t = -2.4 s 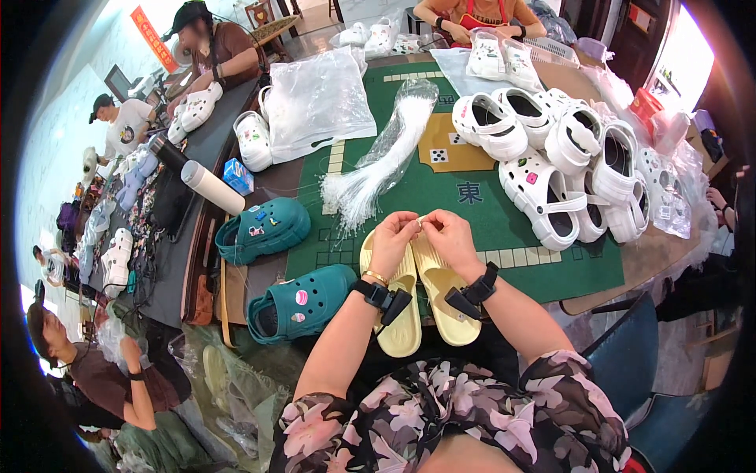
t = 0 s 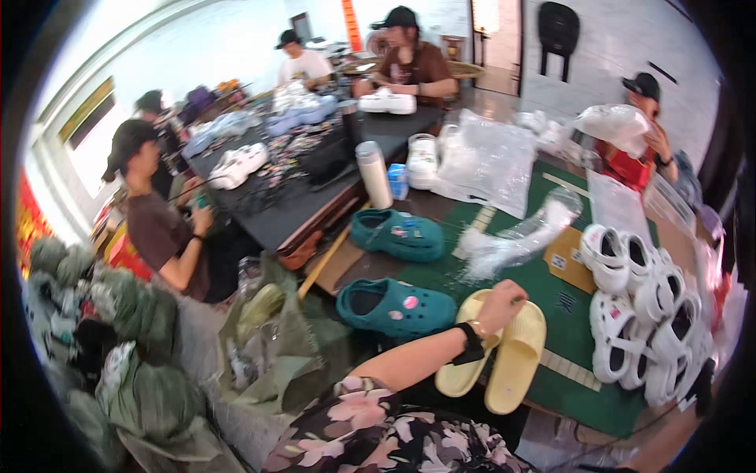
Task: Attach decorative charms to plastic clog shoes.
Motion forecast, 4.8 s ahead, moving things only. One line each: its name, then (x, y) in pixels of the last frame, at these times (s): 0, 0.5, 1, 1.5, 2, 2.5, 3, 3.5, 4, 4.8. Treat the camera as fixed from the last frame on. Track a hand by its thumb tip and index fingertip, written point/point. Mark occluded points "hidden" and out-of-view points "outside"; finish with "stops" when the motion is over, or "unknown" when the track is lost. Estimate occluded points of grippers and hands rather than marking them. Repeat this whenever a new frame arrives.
pale yellow slide sandal: (465, 355) (465, 355) (476, 337) (635, 262) (644, 272) (642, 264) (642, 274) stops
pale yellow slide sandal: (516, 357) (516, 357) (524, 343) (676, 258) (675, 272) (673, 264) stops
teal clog with blue charms: (397, 235) (397, 235) (397, 235) (397, 235) (397, 235) (407, 246) (467, 283) (495, 325) (489, 317) (495, 312)
teal clog with pink charm: (396, 307) (396, 307) (396, 307) (396, 307) (396, 307) (408, 301) (494, 337) (536, 353) (530, 344) (530, 345)
left hand: (529, 304)/(528, 300) (461, 301)/(469, 285) (376, 271)/(373, 220) (385, 268)/(386, 214) (402, 266)/(401, 240) (410, 275)/(408, 267) (485, 319)/(472, 314) (472, 328)/(470, 317) (463, 332)/(462, 306) (469, 289)/(467, 283)
right hand: (693, 386)/(695, 382) (613, 348)/(617, 339) (485, 339)/(498, 344) (655, 257)/(658, 255) (669, 293)/(674, 285) (646, 300)/(649, 293) (543, 368)/(567, 324) (539, 377)/(564, 357) (535, 371)/(559, 341) (555, 357)/(554, 352)

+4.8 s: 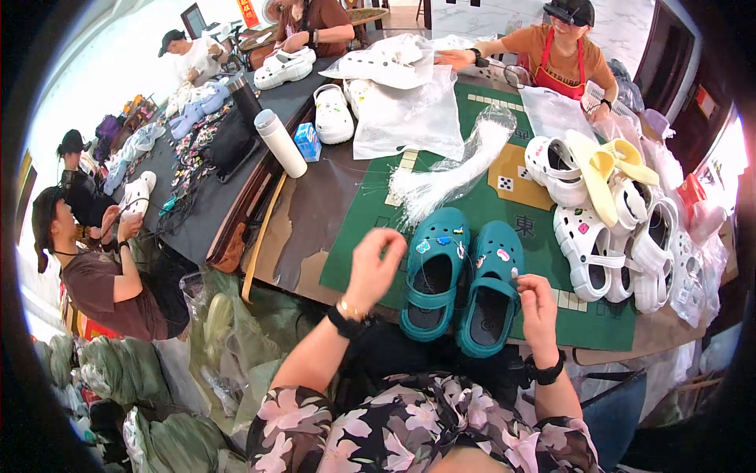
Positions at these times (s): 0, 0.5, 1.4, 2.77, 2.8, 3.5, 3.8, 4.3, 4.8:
thin clear plastic tie: hidden hidden (428, 325) (421, 290) (422, 290) (484, 306) (483, 306) (491, 293) (518, 281)
left hand: (402, 247)/(398, 240) (374, 228)/(371, 231) (414, 333)/(410, 334) (408, 272)/(410, 268) (408, 271)/(411, 268) (478, 267)/(478, 267) (491, 275)/(489, 273) (503, 282)/(510, 273) (514, 265)/(511, 262)
right hand: (525, 291)/(522, 285) (534, 304)/(531, 299) (437, 360)/(427, 341) (435, 312)/(431, 317) (434, 311)/(431, 316) (501, 358)/(501, 352) (473, 355)/(475, 348) (479, 334)/(476, 322) (521, 298)/(523, 290)

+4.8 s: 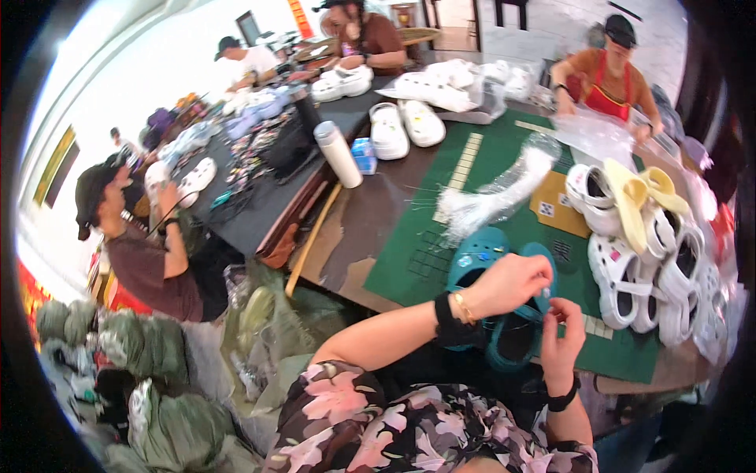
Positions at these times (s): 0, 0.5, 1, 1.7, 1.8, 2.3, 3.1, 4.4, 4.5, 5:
thin clear plastic tie: (548, 298) (531, 284) (522, 281) (521, 281) (523, 280) (525, 289) (522, 289) (504, 282) stops
left hand: (545, 282)/(543, 280) (525, 284)/(526, 281) (512, 281)/(518, 272) (510, 283)/(513, 276) (512, 285)/(513, 277) (521, 291)/(520, 286) (516, 291)/(514, 284) (458, 169)/(465, 171) (449, 155)/(456, 155) (432, 151)/(437, 148)
right hand: (549, 315)/(552, 307) (534, 290)/(531, 290) (528, 290)/(530, 286) (525, 292)/(527, 288) (525, 291)/(528, 287) (530, 294)/(533, 296) (527, 295)/(530, 295) (483, 319)/(484, 298) (429, 339)/(426, 313) (397, 368)/(395, 341)

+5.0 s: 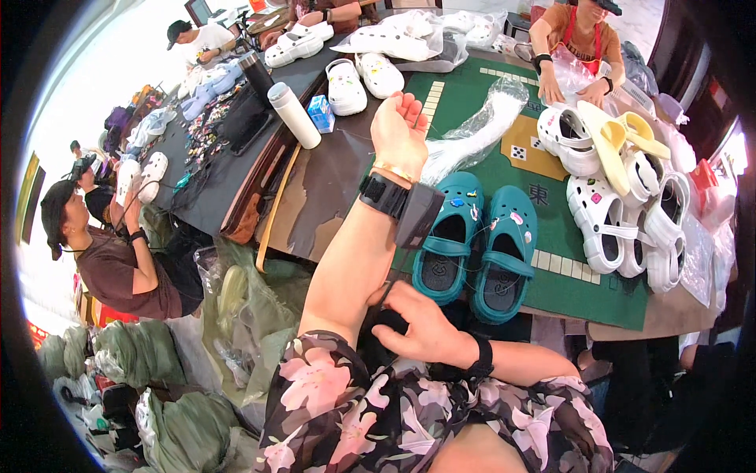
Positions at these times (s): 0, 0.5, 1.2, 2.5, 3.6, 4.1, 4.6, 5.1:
teal clog with blue charms: (448, 236) (448, 236) (448, 236) (448, 236) (449, 227) (461, 243) (676, 153) (647, 180)
teal clog with pink charm: (506, 253) (506, 253) (506, 253) (506, 253) (502, 244) (516, 249) (702, 163) (666, 202)
left hand: (394, 95)/(399, 92) (379, 95)/(382, 93) (458, 108)/(471, 118) (454, 233)/(445, 207) (448, 261)/(436, 222) (450, 273)/(443, 231) (333, 261)/(315, 223) (256, 318)/(255, 320)
right hand: (381, 331)/(374, 301) (376, 337)/(370, 306) (447, 252)/(439, 228) (519, 276)/(514, 281) (457, 262)/(484, 238) (480, 249)/(498, 231) (602, 193)/(608, 180) (647, 199)/(652, 198)

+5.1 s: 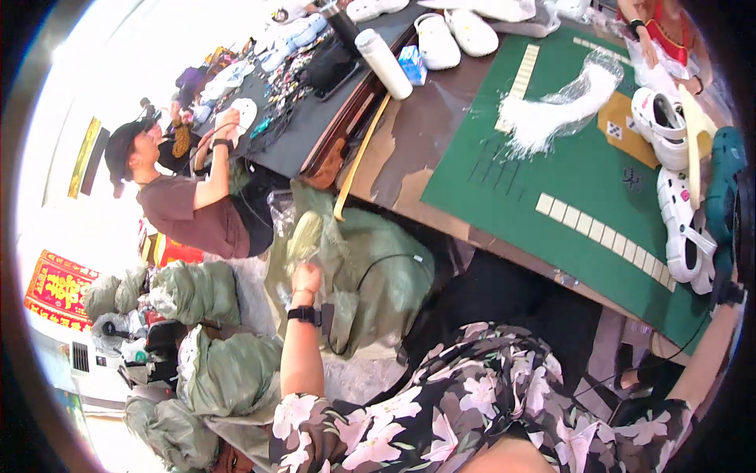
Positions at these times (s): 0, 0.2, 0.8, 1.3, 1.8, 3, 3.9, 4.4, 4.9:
teal clog with pink charm: (737, 219) (731, 215) (737, 236) stops
white clog with green charm: (437, 41) (437, 41) (437, 41) (437, 41) (433, 36) (633, 206) (594, 207) (619, 203) (538, 168)
white clog with sunflower charm: (471, 32) (471, 32) (471, 32) (471, 32) (471, 32) (471, 32) (538, 172) (533, 256) (562, 258)
left hand: (318, 269)/(317, 271) (308, 285)/(309, 283) (449, 93)/(439, 70) (432, 33)/(424, 20) (432, 28)/(428, 19) (660, 216)/(667, 182) (551, 248)/(524, 181) (527, 235)/(530, 219) (528, 248)/(517, 223)
right hand: (722, 210)/(725, 210) (725, 220)/(729, 219) (636, 288)/(646, 271) (636, 295)/(645, 278) (635, 299)/(644, 282) (672, 254)/(665, 230) (619, 254)/(634, 233) (661, 143)/(649, 171) (601, 194)/(602, 193)

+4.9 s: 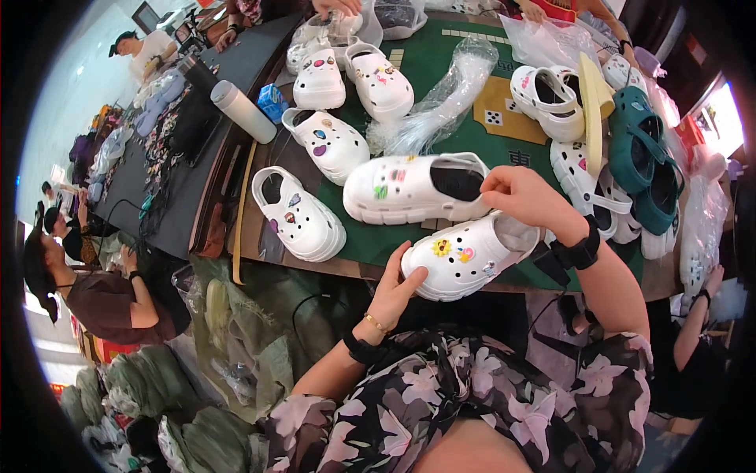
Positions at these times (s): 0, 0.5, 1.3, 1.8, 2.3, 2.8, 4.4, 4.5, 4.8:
white clog with green charm: (416, 189) (419, 193) (490, 182) (518, 235) (510, 231) (512, 232) (518, 217) stops
white clog with sunflower charm: (469, 255) (471, 252) (453, 243) (455, 243) (450, 220) stops
thin clear plastic tie: hidden hidden hidden hidden hidden (381, 160) (454, 256) stops
left hand: (425, 268)/(410, 244) (423, 265)/(411, 244) (404, 259)/(382, 233) (431, 241)/(427, 210) (378, 169)/(372, 164) (379, 162)/(374, 165) (443, 233)/(441, 229) (444, 232)/(440, 228) (445, 226)/(439, 228)
right hand: (488, 198)/(489, 195) (487, 199)/(481, 188) (541, 234)/(512, 200) (528, 298)/(499, 271) (486, 272)/(483, 256) (491, 276)/(487, 266) (465, 285)/(459, 294) (463, 282)/(456, 290) (459, 288)/(454, 294)

